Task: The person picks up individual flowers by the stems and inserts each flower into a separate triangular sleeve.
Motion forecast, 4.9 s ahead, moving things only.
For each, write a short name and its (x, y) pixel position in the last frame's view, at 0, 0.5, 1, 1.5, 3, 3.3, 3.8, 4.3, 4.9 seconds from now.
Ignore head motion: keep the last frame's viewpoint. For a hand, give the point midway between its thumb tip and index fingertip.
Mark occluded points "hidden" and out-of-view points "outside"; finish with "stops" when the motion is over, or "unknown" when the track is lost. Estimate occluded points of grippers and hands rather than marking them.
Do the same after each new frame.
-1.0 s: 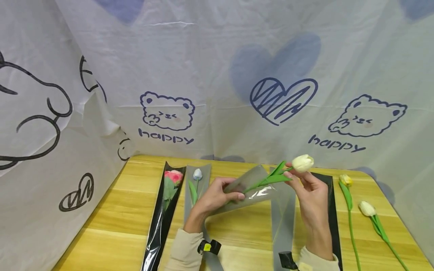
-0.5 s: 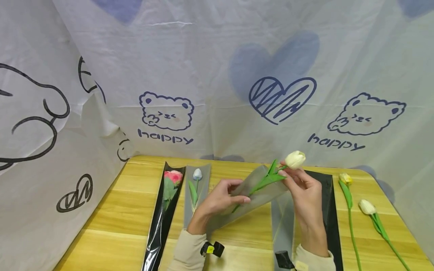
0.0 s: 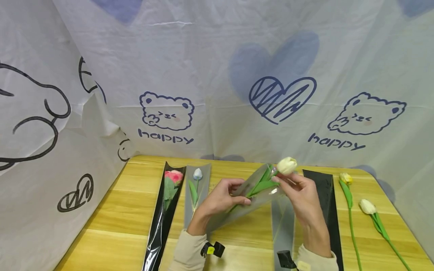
white tulip: (262, 184) (267, 183) (257, 181) (253, 172) (260, 166) (265, 164) (236, 185) stops
grey translucent flower sleeve: (232, 212) (245, 194) (241, 197) (225, 206) (252, 209) (254, 219) (245, 236) (257, 241) (255, 204)
left hand: (249, 193) (242, 196) (239, 192) (242, 190) (242, 176) (246, 187) (231, 199) (244, 193) (273, 192)
right hand: (270, 173) (278, 173) (284, 168) (267, 172) (266, 170) (270, 169) (324, 180) (354, 201) (351, 211)

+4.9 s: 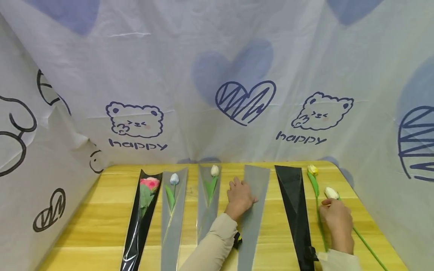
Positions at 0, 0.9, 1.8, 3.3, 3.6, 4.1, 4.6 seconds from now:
yellow tulip: (317, 195) (311, 192) (286, 177) (272, 184) (269, 189) (273, 191) (267, 191)
grey translucent flower sleeve: (252, 217) (233, 218) (235, 217) (234, 223) stops
left hand: (248, 189) (238, 188) (237, 185) (244, 191) (246, 192) stops
right hand: (315, 201) (309, 193) (290, 179) (273, 180) (268, 187) (266, 190) (264, 191)

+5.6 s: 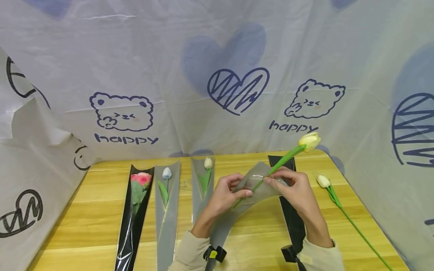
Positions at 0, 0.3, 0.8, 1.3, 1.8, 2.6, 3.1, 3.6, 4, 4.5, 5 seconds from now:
yellow tulip: (277, 166) (276, 165) (274, 173) (280, 176) (271, 186) (273, 186) (263, 179) (267, 186) (255, 168) (255, 168) (257, 175)
grey translucent flower sleeve: (230, 215) (230, 213) (234, 213) (239, 212) (241, 213) (244, 213) (244, 208) (249, 215) (245, 205) (249, 204) (252, 207)
left hand: (249, 187) (249, 187) (247, 187) (248, 189) (250, 188) (253, 190) (247, 186) (247, 181) (238, 171) (237, 171) (241, 173)
right hand: (263, 176) (262, 177) (275, 169) (289, 164) (272, 172) (272, 174) (282, 167) (286, 161) (264, 174) (262, 169) (263, 167)

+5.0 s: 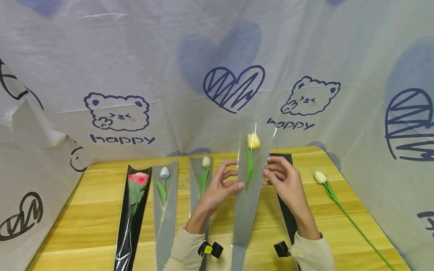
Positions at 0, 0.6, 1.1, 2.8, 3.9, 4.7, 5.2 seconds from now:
yellow tulip: (249, 173) (239, 186) (236, 168) stops
grey translucent flower sleeve: (246, 205) (242, 212) (229, 169) stops
white tulip: (344, 212) (344, 212) (344, 212) hidden (325, 168) (335, 156) (360, 150)
black flower sleeve: (288, 215) (288, 215) (288, 215) (259, 209) (245, 206) (242, 209) (242, 210)
left hand: (238, 171) (232, 184) (233, 180) (255, 169) (237, 170) (245, 178) (249, 182)
right hand: (260, 165) (269, 169) (310, 166) unknown

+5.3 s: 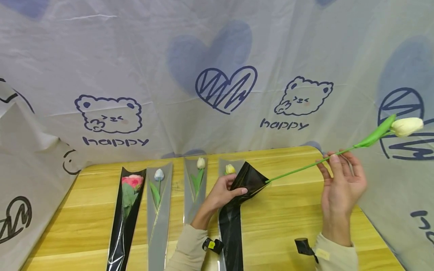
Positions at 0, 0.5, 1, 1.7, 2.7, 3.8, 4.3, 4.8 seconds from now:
white tulip: (347, 151) (308, 149) (287, 157) (273, 166) (276, 164) (265, 166) (272, 173) (268, 180)
right hand: (327, 152) (292, 156) (277, 162) (264, 171) (265, 171) (287, 157) (287, 157) (282, 161)

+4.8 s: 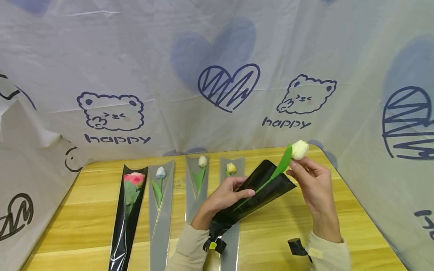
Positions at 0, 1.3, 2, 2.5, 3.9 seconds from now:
white tulip: (271, 179) (267, 178) (259, 168) (259, 169) (263, 180)
black flower sleeve: (235, 211) (240, 204) (238, 198) (242, 198) (264, 206)
left hand: (252, 188) (248, 190) (243, 183) (243, 174) (249, 181)
right hand: (284, 160) (283, 162) (290, 152) (271, 162) (272, 172)

